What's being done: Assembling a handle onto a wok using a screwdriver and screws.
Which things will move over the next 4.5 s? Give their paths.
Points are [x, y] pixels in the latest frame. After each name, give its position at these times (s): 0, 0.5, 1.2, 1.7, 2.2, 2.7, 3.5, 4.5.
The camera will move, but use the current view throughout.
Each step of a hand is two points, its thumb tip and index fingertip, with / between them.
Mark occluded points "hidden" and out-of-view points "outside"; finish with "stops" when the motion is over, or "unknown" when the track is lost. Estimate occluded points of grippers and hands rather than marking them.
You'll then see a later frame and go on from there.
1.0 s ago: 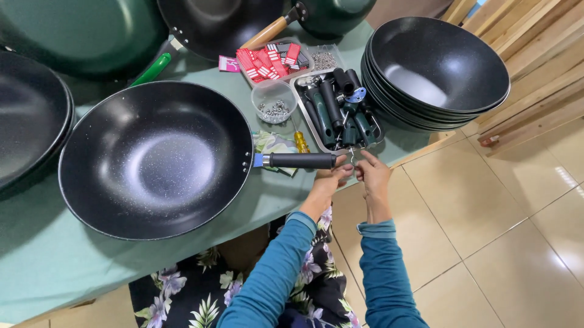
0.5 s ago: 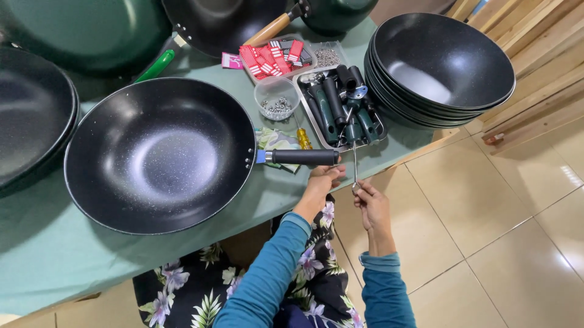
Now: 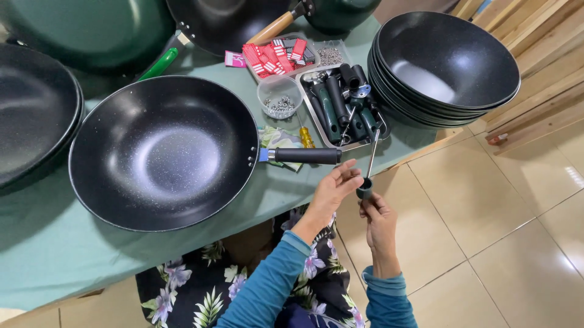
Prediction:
long metal bolt with hanging loop: [371, 162] [348, 169] [366, 169] [364, 157] [364, 154] stops
dark green handle end cap: [364, 189] [365, 194] [386, 180] [351, 156] [347, 154] stops
left hand: [362, 180]/[354, 161] [357, 180]/[362, 171] [286, 156]/[287, 158] [274, 154]/[276, 159] [275, 154]/[277, 159] [282, 155]/[285, 158] [342, 151]/[340, 154] [284, 143]/[308, 145]
right hand: [364, 201]/[362, 193] [376, 200]/[372, 193] [405, 182]/[402, 177] [369, 150]/[365, 147] [373, 144]/[365, 143] [358, 154]/[366, 129] [357, 148]/[367, 130] [355, 150]/[356, 137]

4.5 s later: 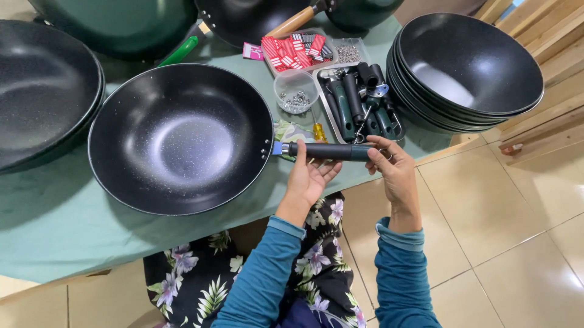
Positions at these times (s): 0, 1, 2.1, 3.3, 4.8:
left hand: [298, 139]/[322, 142] [325, 139]/[342, 143] [322, 141]/[336, 150] stops
right hand: [371, 150]/[372, 138] [369, 147]/[371, 137] [388, 146]/[384, 141] [379, 155]/[376, 143] [378, 158]/[381, 144]

